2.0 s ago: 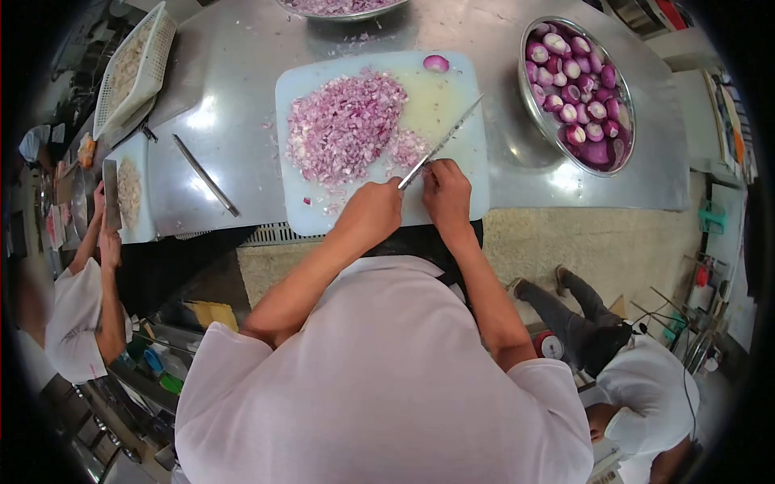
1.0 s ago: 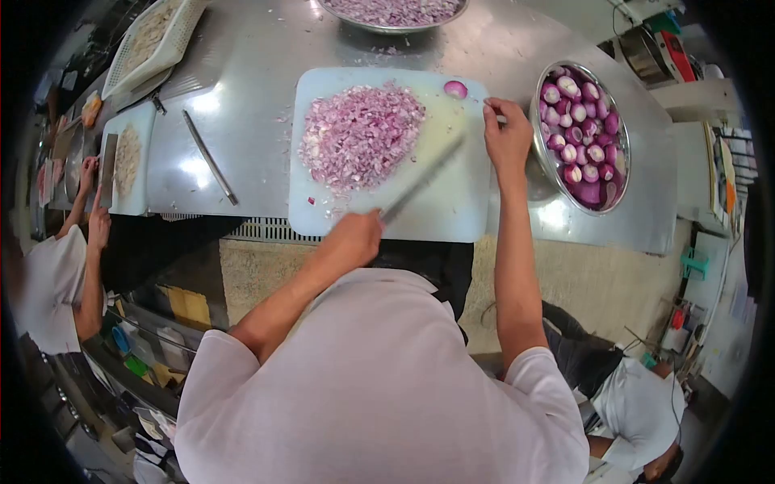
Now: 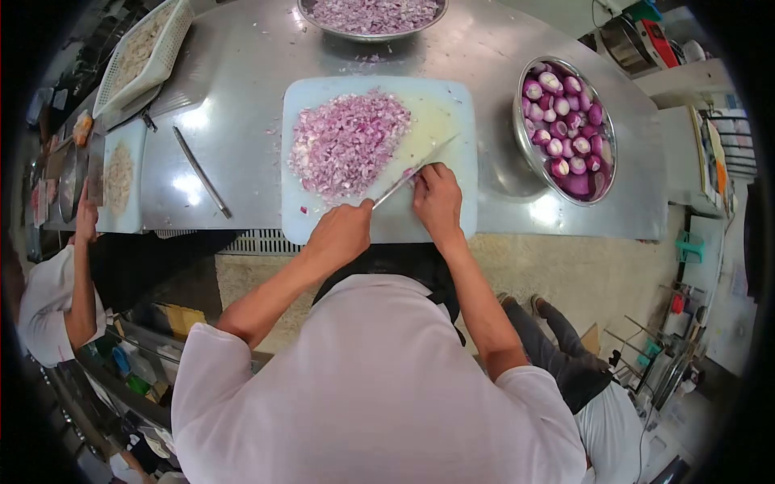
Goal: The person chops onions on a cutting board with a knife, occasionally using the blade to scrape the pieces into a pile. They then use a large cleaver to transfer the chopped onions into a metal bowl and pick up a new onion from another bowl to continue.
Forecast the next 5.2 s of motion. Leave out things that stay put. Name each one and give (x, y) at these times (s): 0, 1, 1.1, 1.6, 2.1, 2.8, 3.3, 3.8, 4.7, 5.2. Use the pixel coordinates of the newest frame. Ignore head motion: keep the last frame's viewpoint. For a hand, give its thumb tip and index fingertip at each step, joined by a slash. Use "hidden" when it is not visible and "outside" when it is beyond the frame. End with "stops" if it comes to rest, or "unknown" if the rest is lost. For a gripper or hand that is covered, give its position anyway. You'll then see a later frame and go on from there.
cleaver with wooden handle: (409, 175) (408, 189) (413, 188) (416, 193) (399, 182) (408, 184) (400, 183) (412, 185) (447, 161) (378, 153)
left hand: (361, 218)/(361, 210) (347, 230)/(355, 216) (348, 234)/(357, 219) (350, 230)/(358, 216) (348, 220)/(352, 208) (363, 223)/(363, 218) (355, 224)/(357, 218) (363, 229)/(364, 219) (399, 197)/(398, 191) (342, 193)/(340, 189)
right hand: (421, 178)/(417, 170) (423, 184)/(424, 178) (427, 186)/(428, 180) (428, 190)/(430, 185) (423, 183)/(424, 178) (426, 182)/(424, 176) (421, 181)/(421, 175) (427, 186)/(426, 181) (459, 193)/(459, 190) (470, 197)/(473, 193)

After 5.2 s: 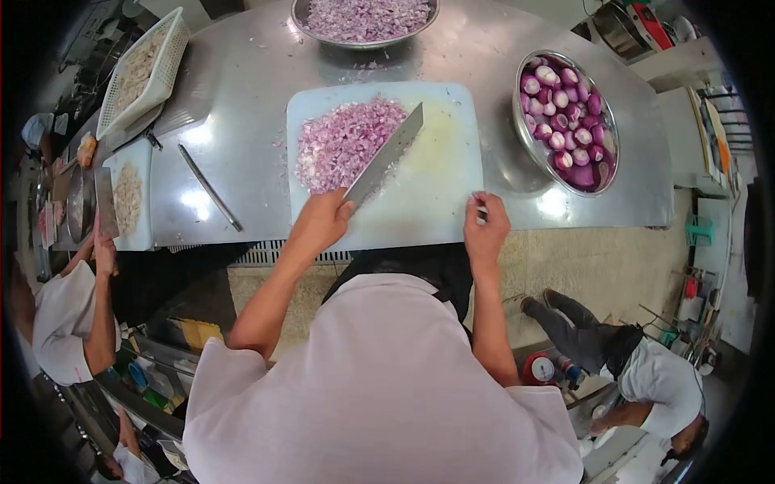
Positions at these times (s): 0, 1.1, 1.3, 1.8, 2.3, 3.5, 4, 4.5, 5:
cleaver with wooden handle: (383, 159) (368, 122) (330, 125) (330, 168) (290, 221) (354, 29) (311, 83) (386, 130) (337, 152)
pile of chopped red onion: (344, 143) (385, 154) (380, 155) (392, 149) (389, 151) (389, 151) (389, 151) (396, 173) (378, 178)
left hand: (350, 201)/(347, 196) (328, 159)/(324, 154) (301, 166)/(296, 168) (345, 213)/(339, 210) (294, 258)/(299, 260) (359, 60)/(362, 64) (292, 144)/(295, 142) (336, 166)/(347, 148) (330, 212)/(323, 196)
right hand: (476, 196)/(478, 192) (432, 157)/(439, 145) (433, 156)/(439, 144) (432, 156)/(438, 144) (431, 159)/(435, 145) outside (430, 76)/(424, 73) (439, 152)/(429, 139) (401, 155)/(394, 140)

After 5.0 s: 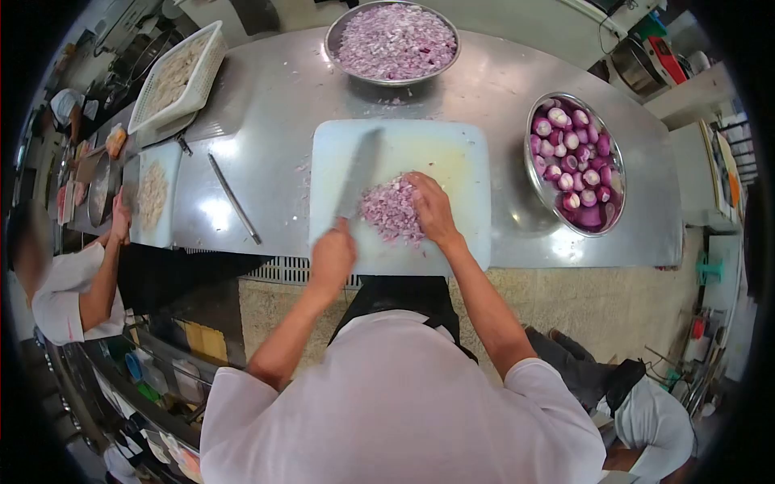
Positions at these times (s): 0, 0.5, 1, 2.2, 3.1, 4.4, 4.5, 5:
cleaver with wooden handle: (357, 181) (329, 223) (395, 186) (392, 136) (378, 195) (350, 136) (335, 138) (320, 86)
pile of chopped red onion: (394, 209) (404, 209) (395, 192) hidden hidden hidden hidden hidden
left hand: (346, 236)/(341, 221) (330, 260)/(333, 262) (390, 221)/(393, 223) (351, 171)/(355, 162) (348, 232)/(343, 234) (351, 185)/(351, 190) (336, 186)/(334, 188) (311, 147)/(311, 143)
right hand: (415, 189)/(411, 175) (434, 202)/(436, 181) (433, 157)/(417, 142) (397, 235)/(415, 194) (447, 223)/(465, 197) outside outside outside

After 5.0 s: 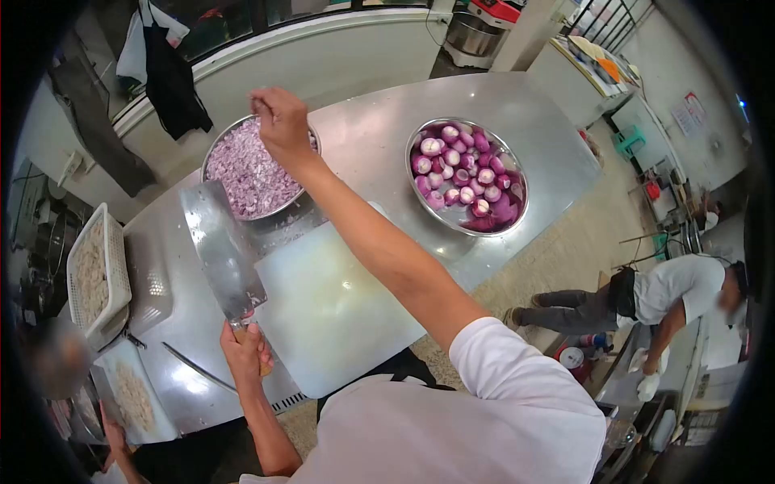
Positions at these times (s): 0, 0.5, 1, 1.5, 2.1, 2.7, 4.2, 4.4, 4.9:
cleaver with wooden handle: (225, 257) (236, 225) (260, 181) (175, 229) (284, 289) (293, 307) (322, 295) (328, 295) (337, 274)
whole peeled red onion: hidden hidden hidden hidden (428, 201) (386, 233) (340, 323) stops
left hand: (251, 316)/(247, 309) (181, 282)/(172, 253) (194, 219)/(189, 219) (162, 286)/(145, 278) (288, 340)/(281, 339) (300, 352)/(301, 361) (331, 353)/(318, 341) (332, 356)/(322, 347) (338, 331)/(329, 320)
right hand: (261, 101)/(255, 95) (268, 105)/(270, 98) (207, 225)/(199, 189) (281, 137)/(285, 109) (427, 205)/(431, 193) (386, 245)/(381, 218) (345, 320)/(339, 314) stops

